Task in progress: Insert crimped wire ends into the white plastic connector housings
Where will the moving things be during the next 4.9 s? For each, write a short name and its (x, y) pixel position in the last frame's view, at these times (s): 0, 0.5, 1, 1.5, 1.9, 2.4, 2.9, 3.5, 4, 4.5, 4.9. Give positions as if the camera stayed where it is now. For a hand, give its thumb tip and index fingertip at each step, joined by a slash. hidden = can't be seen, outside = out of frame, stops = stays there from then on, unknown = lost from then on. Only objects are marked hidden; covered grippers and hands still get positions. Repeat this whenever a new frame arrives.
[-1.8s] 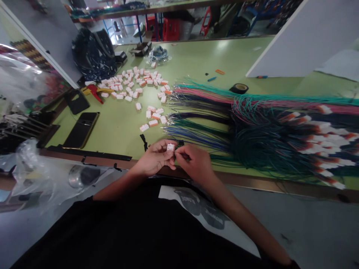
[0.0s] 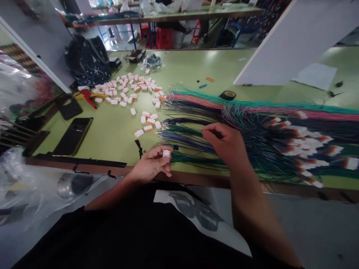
white plastic connector housing: (167, 154) (165, 151) (165, 150) (164, 151) (166, 153) (166, 153) (166, 152) (166, 145) (171, 141) stops
dark crimped wire: (204, 130) (185, 150) (184, 155) (182, 157) (179, 159) hidden hidden hidden hidden hidden hidden
dark crimped wire: hidden hidden hidden hidden hidden hidden hidden (185, 136) (188, 140) (188, 143) (186, 145)
left hand: (171, 157)/(171, 151) (170, 155)/(169, 146) (170, 154)/(168, 146) (170, 155)/(167, 148) (172, 157)/(168, 149) (171, 156)/(169, 149) (173, 155)/(170, 150) (173, 147)/(169, 142) (177, 143)/(173, 138) stops
right hand: (204, 130)/(201, 132) (180, 149)/(176, 153) (180, 152)/(179, 159) (177, 154)/(176, 161) (173, 155)/(174, 161) (208, 119)/(203, 121) (208, 117)/(208, 117) (187, 138)/(184, 138) (183, 141)/(183, 142) (182, 143)/(182, 148) (181, 143)/(182, 149)

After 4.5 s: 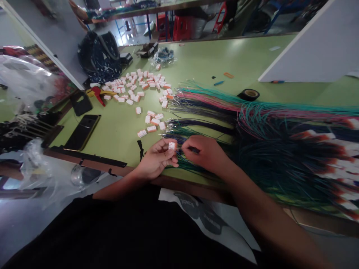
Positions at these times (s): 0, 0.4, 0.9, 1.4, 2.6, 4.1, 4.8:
white plastic connector housing: (172, 146) (172, 145) (173, 147) (174, 149) (170, 145) (174, 133) (174, 136)
left hand: (178, 149)/(175, 143) (179, 149)/(175, 145) (179, 149)/(175, 146) (181, 151)/(176, 147) (177, 145)/(172, 143) (179, 137)/(176, 131) (179, 138)/(178, 136)
right hand: (185, 148)/(184, 154) (183, 148)/(184, 155) (184, 149)/(183, 155) (179, 152)/(181, 159) (206, 109)/(202, 111) (189, 134)/(189, 140) (181, 138)/(181, 145)

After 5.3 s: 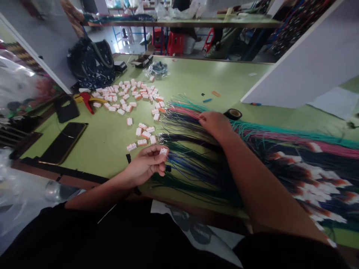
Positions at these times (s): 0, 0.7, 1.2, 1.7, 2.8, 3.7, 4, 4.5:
gray crimped wire: hidden (187, 138) (184, 150) (183, 155) (181, 156) (185, 153) (181, 159) hidden
left hand: (170, 154)/(168, 151) (167, 155)/(167, 148) (170, 158)/(169, 149) (171, 159)/(169, 150) (174, 160)/(171, 152) (174, 155)/(172, 148) (172, 157)/(171, 149) (174, 159)/(174, 151)
right hand: (202, 121)/(198, 121) (188, 140)/(186, 140) (182, 151)/(178, 154) (179, 154)/(179, 160) (175, 154)/(174, 160) (179, 150)/(177, 151) (176, 154)/(177, 159) (210, 124)/(205, 126)

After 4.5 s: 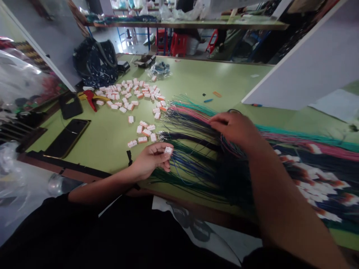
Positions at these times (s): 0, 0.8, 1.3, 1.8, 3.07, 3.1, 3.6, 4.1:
pink crimped wire: (212, 121) (219, 108) (186, 143) (213, 137) (212, 142) (212, 141) (204, 142) (205, 142)
right hand: (209, 123)/(204, 126) (221, 114)/(217, 115) (181, 145)/(179, 144) (180, 147)/(179, 151) (174, 148)/(173, 154) (174, 148)/(172, 155) (221, 113)/(219, 111) (238, 102)/(233, 99)

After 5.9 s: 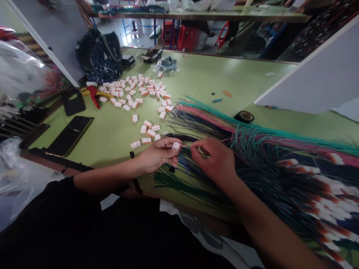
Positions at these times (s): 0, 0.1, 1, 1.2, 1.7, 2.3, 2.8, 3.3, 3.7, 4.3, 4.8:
white plastic connector housing: (176, 146) (176, 146) (177, 148) (178, 149) (180, 143) (193, 129) (202, 123) (231, 141) (226, 143) (227, 143) (230, 140)
left hand: (181, 151)/(181, 143) (181, 151)/(180, 144) (181, 152)/(181, 145) (182, 154)/(183, 147) (185, 148)/(185, 140) (194, 132)/(196, 123) (216, 130)/(212, 137) (226, 147)/(225, 146) (235, 152)/(219, 154) (223, 155)/(223, 154) (222, 152)/(221, 152)
right hand: (193, 146)/(188, 150) (192, 147)/(188, 150) (188, 150)/(186, 154) (186, 149)/(183, 154) (195, 142)/(196, 133) (191, 146)/(194, 157) (201, 140)/(196, 145) (231, 148)/(224, 140) (221, 148)/(222, 146) (226, 148)/(222, 146) (228, 144)/(226, 141)

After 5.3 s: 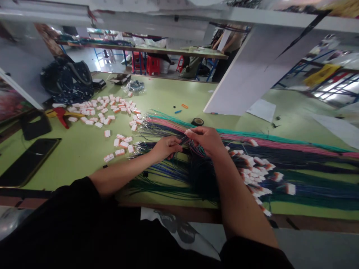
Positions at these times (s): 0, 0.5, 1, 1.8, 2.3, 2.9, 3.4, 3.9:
white plastic connector housing: (189, 133) (186, 131) (183, 129) (191, 131) (193, 132) (194, 130) (192, 134) (204, 135)
black tape roll: (197, 122) (197, 122) (200, 118) (186, 140) (187, 140) (184, 133) (179, 133) (189, 152)
right hand: (186, 131)/(185, 133) (204, 120)/(202, 125) (202, 121)/(199, 123) (187, 145)/(187, 150) (187, 147)/(185, 150) (186, 141)/(180, 140) (185, 142)/(178, 137) (194, 137)/(193, 137)

